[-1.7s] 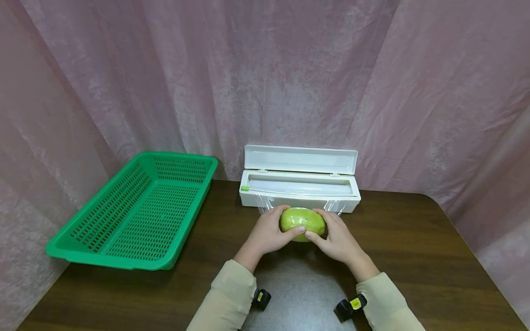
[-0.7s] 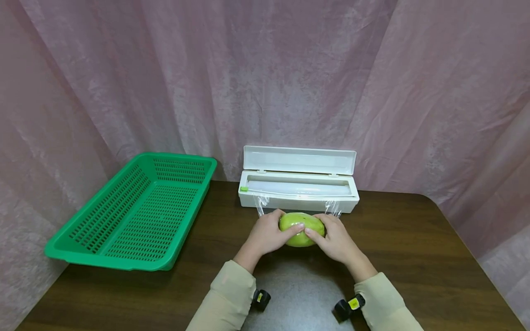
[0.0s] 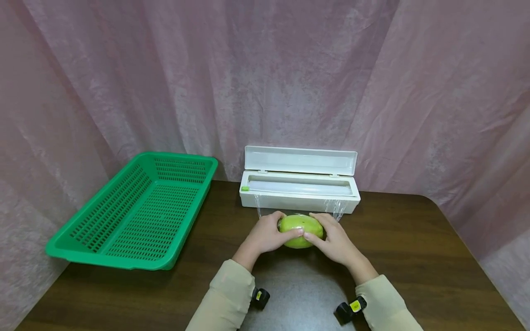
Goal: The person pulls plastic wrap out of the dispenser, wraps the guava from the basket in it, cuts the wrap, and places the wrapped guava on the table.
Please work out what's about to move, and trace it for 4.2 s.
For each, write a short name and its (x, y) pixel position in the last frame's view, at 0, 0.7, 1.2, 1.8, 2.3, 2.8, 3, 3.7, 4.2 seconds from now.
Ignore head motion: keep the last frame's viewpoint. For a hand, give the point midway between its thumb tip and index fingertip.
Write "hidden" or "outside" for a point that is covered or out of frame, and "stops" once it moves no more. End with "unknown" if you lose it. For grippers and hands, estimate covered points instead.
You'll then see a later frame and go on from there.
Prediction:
green guava: (301, 230) (297, 229) (296, 228) (291, 226) (273, 220) stops
clear plastic wrap sheet: (300, 205) (299, 204) (299, 204) (296, 205) (269, 215) stops
left hand: (292, 224) (294, 226) (292, 221) (262, 199) (248, 190) stops
right hand: (304, 223) (298, 230) (299, 228) (302, 224) (296, 213) (273, 192) (265, 187) (249, 185) (248, 183)

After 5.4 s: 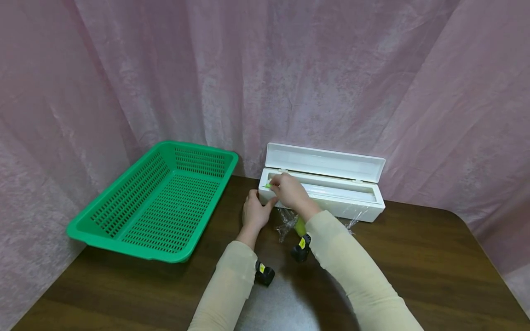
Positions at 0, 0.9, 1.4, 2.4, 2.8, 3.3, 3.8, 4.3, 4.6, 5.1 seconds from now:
small green slide cutter: (268, 186) (272, 187) (274, 186) (277, 187) (278, 188) (278, 188) stops
right hand: (268, 186) (272, 187) (273, 187) (276, 187) (276, 188) (278, 187) stops

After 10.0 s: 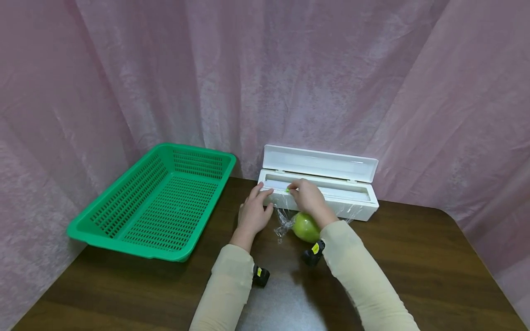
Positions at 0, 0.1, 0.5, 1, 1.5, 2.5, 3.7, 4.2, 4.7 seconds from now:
small green slide cutter: (288, 190) (289, 190) (290, 190) (292, 190) (294, 191) (296, 191) (302, 191) (304, 192) (306, 191)
right hand: (285, 189) (286, 189) (287, 190) (289, 190) (291, 190) (294, 190) (299, 191) stops

